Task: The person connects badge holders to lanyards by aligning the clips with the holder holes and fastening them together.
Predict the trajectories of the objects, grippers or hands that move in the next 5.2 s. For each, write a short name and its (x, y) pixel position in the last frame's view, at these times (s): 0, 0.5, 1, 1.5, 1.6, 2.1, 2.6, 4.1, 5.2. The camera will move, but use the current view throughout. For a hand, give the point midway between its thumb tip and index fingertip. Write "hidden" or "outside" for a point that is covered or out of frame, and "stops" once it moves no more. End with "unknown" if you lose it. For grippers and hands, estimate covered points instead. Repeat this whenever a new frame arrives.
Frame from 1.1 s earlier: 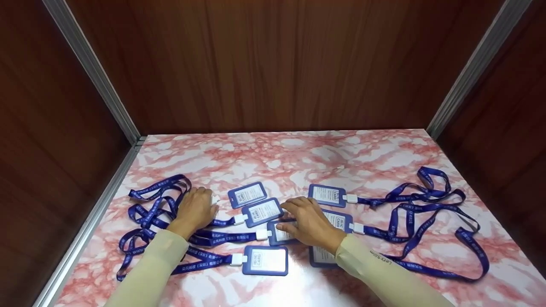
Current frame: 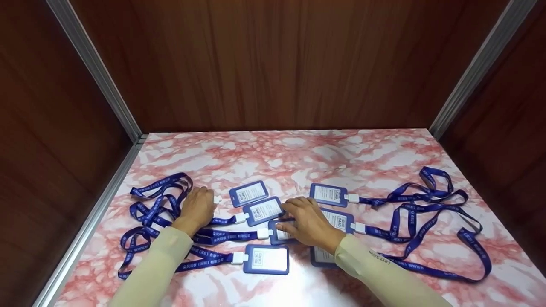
right hand: (282, 213) (283, 210) (282, 207) (283, 202) (283, 200) (282, 194) (282, 189) (271, 186) (265, 185)

